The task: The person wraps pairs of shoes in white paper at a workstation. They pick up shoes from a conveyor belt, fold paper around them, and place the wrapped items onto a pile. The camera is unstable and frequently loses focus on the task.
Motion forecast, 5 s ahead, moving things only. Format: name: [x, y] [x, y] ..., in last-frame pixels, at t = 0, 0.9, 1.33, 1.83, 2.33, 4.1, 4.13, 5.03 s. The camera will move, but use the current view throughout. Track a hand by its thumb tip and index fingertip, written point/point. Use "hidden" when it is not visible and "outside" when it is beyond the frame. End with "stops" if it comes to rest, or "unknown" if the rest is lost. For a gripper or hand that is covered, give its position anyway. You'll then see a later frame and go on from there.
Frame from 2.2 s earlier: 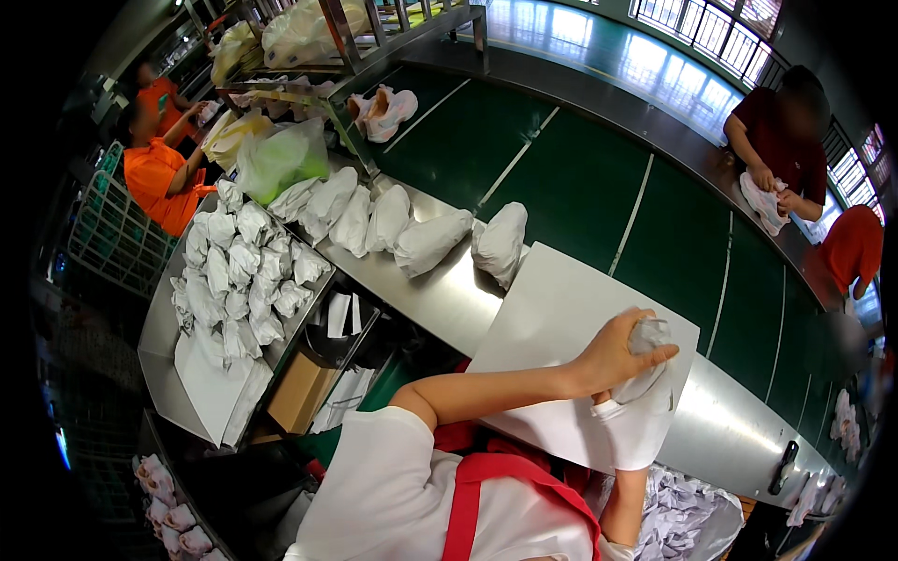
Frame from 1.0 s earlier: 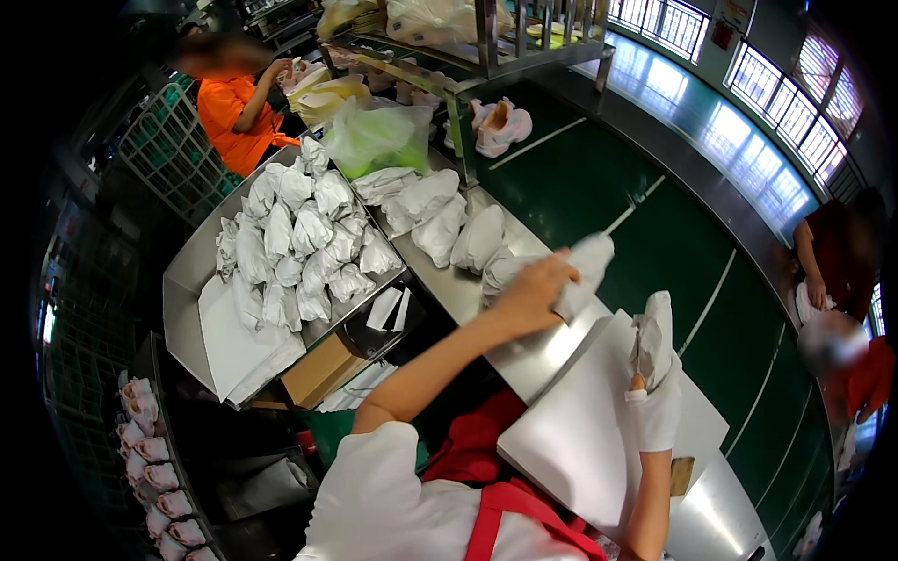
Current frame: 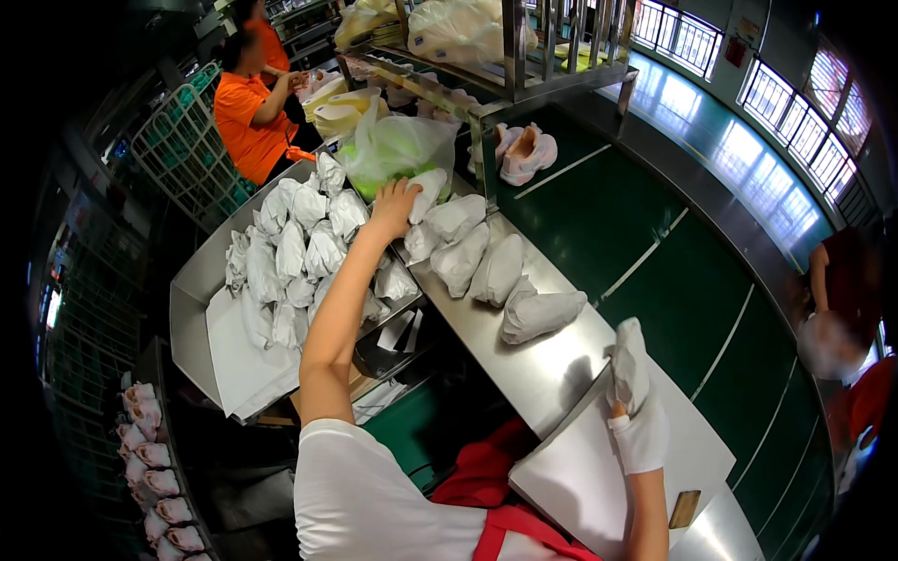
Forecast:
white paper bundle: [629, 365] [516, 299] [534, 301] [556, 334] [556, 331] hidden hidden hidden
white paper bundle: [540, 313] [509, 263] stops
white paper bundle: [498, 269] [484, 242] [488, 230] [477, 242] stops
white paper bundle: [460, 261] [425, 237] [439, 232] [443, 242] [448, 253] hidden hidden hidden
white paper sheet: [596, 470] [596, 470] [596, 470] [596, 470] [596, 470] [652, 507] [662, 497] outside
small brown block: [685, 509] [685, 509] [685, 509] [685, 503] [688, 501] [678, 492] stops
left hand: [400, 215]/[417, 187] [477, 259]/[465, 218] [489, 258]/[477, 216] [561, 373]/[568, 334] [541, 320]/[533, 312] [731, 465]/[708, 461] [737, 457]/[714, 453] outside
right hand: [616, 401]/[643, 371] [516, 319]/[547, 274] [558, 330]/[588, 287] [678, 500]/[697, 488] [685, 497]/[708, 483] [619, 559]/[657, 546] outside/[654, 559] outside

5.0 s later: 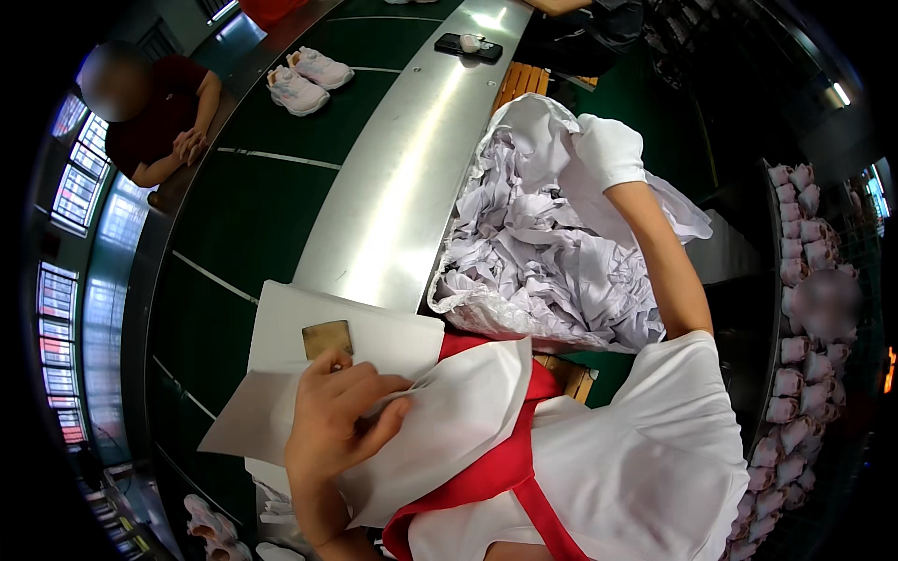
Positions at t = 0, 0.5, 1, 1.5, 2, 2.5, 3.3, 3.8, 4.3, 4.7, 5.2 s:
white paper sheet: [407, 428] [429, 392] [400, 400] [400, 406] [405, 447] [349, 467] [323, 528] [319, 436] [292, 362] [340, 466] [320, 437]
crumpled lilac tissue paper: [589, 189] [361, 301] [428, 321] [425, 331] [430, 364] hidden hidden hidden hidden hidden hidden
crumpled lilac tissue paper: hidden hidden hidden [503, 229] [427, 237] [270, 383] [294, 498] [297, 472] [301, 449] [303, 434] [298, 455]
left hand: [403, 407]/[400, 391] [439, 341]/[414, 329] [377, 353]/[366, 352] [381, 368]/[371, 367] [426, 414]/[419, 398] [281, 434]/[258, 443] [303, 509]/[224, 497] [288, 452]/[192, 446] [311, 426]/[262, 409] [236, 438]/[278, 381] [283, 428]/[302, 404]
right hand: [581, 133]/[587, 137] [401, 320]/[406, 319] [645, 217]/[653, 205] [506, 259]/[499, 251] [463, 246]/[456, 232] [275, 394]/[258, 379] [358, 506]/[241, 439] [313, 421]/[269, 365] [299, 418]/[270, 386] [374, 496]/[362, 503] [318, 471]/[277, 448]

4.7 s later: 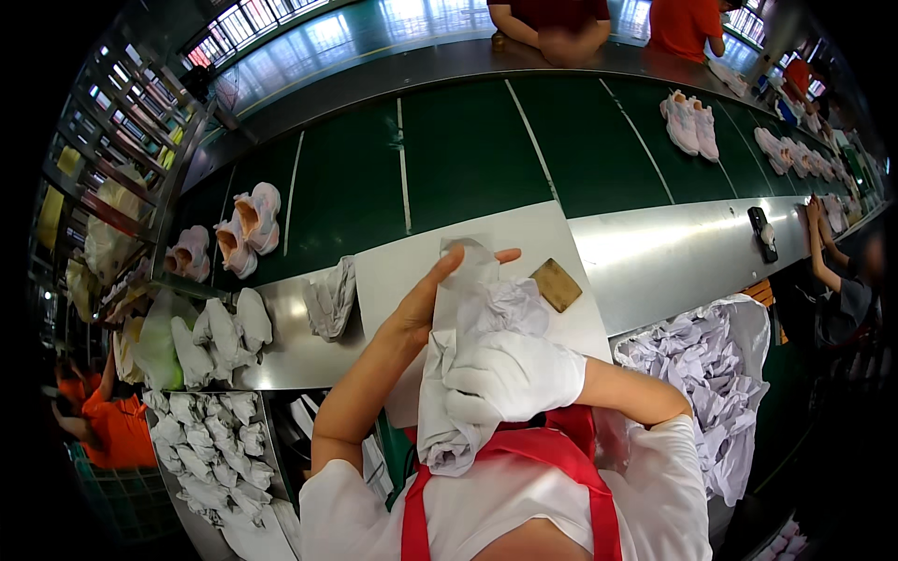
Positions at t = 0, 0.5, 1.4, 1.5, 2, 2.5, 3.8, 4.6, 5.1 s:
white paper sheet: [463, 351] [474, 318] [463, 271] [461, 274] [467, 262] [462, 274] [452, 279] [431, 297] [430, 300]
pale pink sneaker: [258, 217] [258, 217] [258, 217] [258, 217] [258, 217] [258, 217] [281, 206] [356, 175] [409, 173]
pale pink sneaker: [234, 247] [234, 247] [234, 247] [234, 247] [234, 247] [234, 247] [251, 232] [319, 189] [366, 180]
crumpled lilac tissue paper: [505, 309] [463, 309] hidden hidden hidden hidden hidden hidden hidden
left hand: [455, 241]/[512, 257] [477, 282]/[495, 287] [467, 253]/[461, 254] [467, 254]/[455, 241] [471, 224]/[484, 253] [444, 216]/[458, 240] [281, 249]/[267, 241] [355, 197]/[338, 188] [413, 202]/[401, 195]
right hand: [481, 401]/[469, 395] [476, 338]/[481, 291] [461, 322]/[486, 239] [454, 328]/[463, 254] [452, 309]/[452, 278] [530, 314]/[524, 256] [464, 309]/[467, 277] [457, 323]/[452, 282] [456, 330]/[450, 293]

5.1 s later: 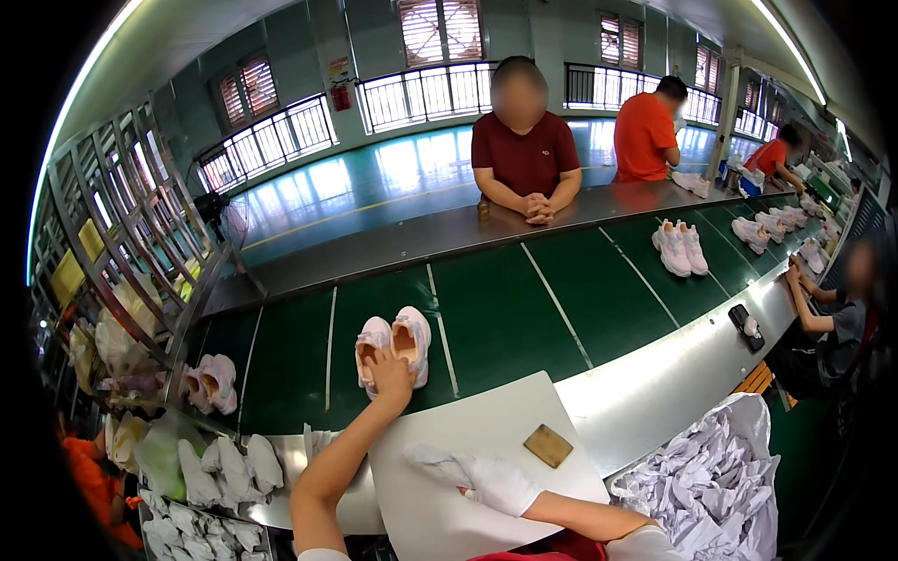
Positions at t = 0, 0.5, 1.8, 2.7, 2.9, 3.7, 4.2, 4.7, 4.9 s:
white paper bundle: [319, 446] [319, 446] [319, 446] [329, 388] [331, 387] [402, 365] [380, 368] hidden hidden
white paper sheet: [438, 464] [458, 368] hidden hidden hidden hidden hidden hidden hidden
pale pink sneaker: [411, 345] [422, 360] [423, 364] [435, 358] [409, 373] [386, 375] stops
pale pink sneaker: [373, 353] [383, 362] [383, 362] [383, 362] [383, 362] [410, 354] [415, 360] [430, 353] [428, 352]
left hand: [417, 373]/[405, 367] [423, 338]/[418, 332] [455, 339]/[448, 323] [339, 404]/[320, 390] [357, 392]/[343, 378] [395, 336]/[385, 324] [416, 329]/[416, 333] [423, 327]/[424, 326] [423, 340]/[419, 325]
right hand: [463, 488]/[455, 458] [480, 388]/[484, 372] [443, 346]/[437, 331] [460, 338]/[456, 317] [429, 356]/[424, 327] [444, 377]/[447, 356] [421, 365]/[429, 353] [426, 359]/[426, 351] [430, 347]/[429, 334]

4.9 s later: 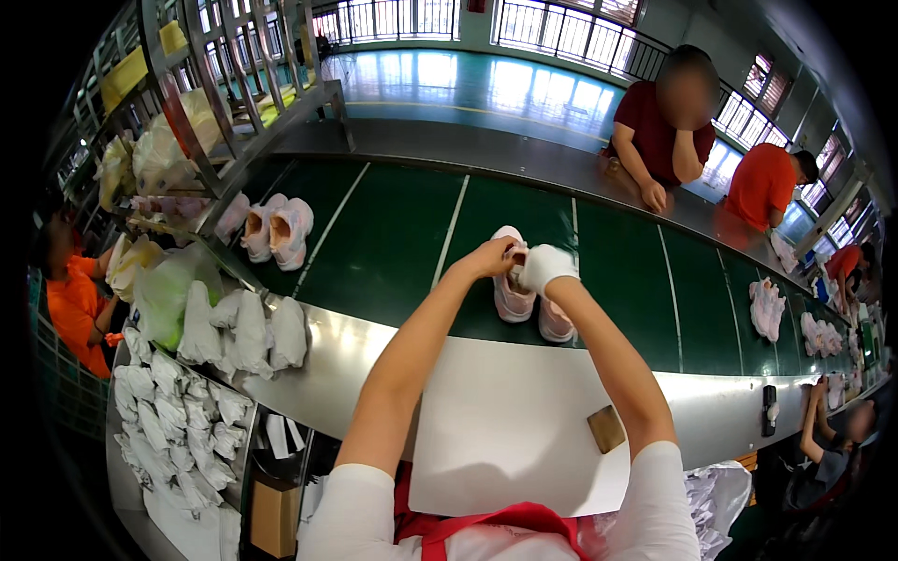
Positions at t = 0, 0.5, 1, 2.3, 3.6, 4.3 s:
pale pink sneaker: [512, 276] [514, 279] [547, 287] stops
left hand: [515, 263]/[516, 245] [513, 261]/[517, 248] [433, 335]/[418, 313] outside [570, 414]/[563, 417] [567, 409]/[559, 413]
right hand: [524, 274]/[526, 261] [540, 263]/[544, 246] [627, 401]/[633, 391] [609, 415]/[620, 393] [657, 445]/[670, 428] [654, 522]/[672, 517]

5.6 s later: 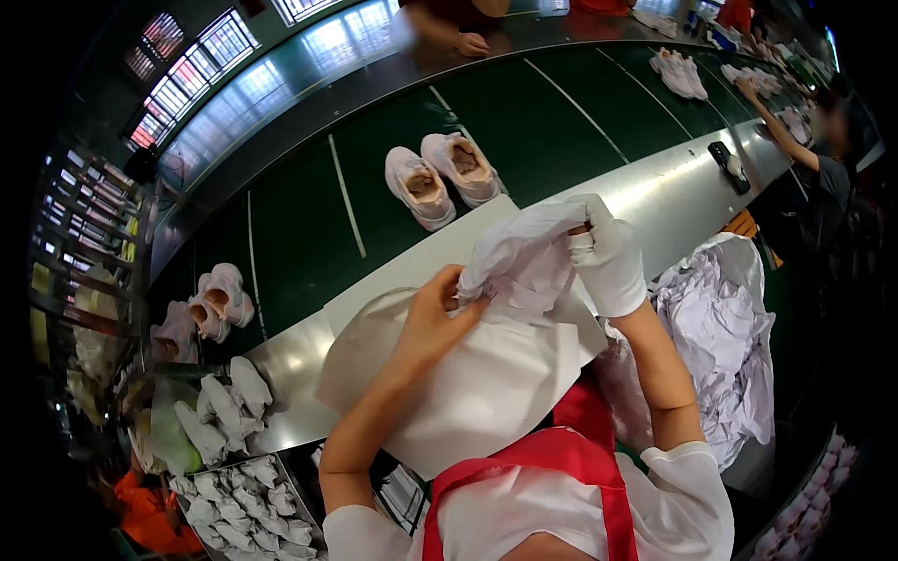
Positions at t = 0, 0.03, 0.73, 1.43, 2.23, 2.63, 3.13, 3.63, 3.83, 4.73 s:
white paper sheet: [456, 379] [446, 377] [416, 398] [428, 409] [477, 350] [488, 354] [509, 385] [476, 367] [454, 368] [483, 326]
crumpled lilac tissue paper: [522, 255] [515, 264] [487, 292] [527, 264] [474, 257] [472, 270] hidden hidden hidden hidden
crumpled lilac tissue paper: hidden hidden hidden hidden [718, 312] [727, 316] [698, 296] [559, 270] [493, 258] hidden
left hand: [484, 303]/[477, 283] [466, 300]/[464, 285] [466, 343]/[470, 314] [457, 359]/[445, 314] [460, 274]/[461, 274] [482, 283]/[470, 280] [528, 321]/[534, 305] [487, 307]/[486, 269] [457, 303]/[453, 277] [445, 244]/[424, 257]
right hand: [569, 230]/[566, 213] [563, 232]/[561, 216] [503, 253]/[499, 245] [601, 199]/[592, 185] [495, 281]/[473, 261] [663, 325]/[694, 292] [717, 297]/[706, 301] [585, 229]/[566, 220] [539, 240]/[534, 195] [472, 243]/[458, 227]

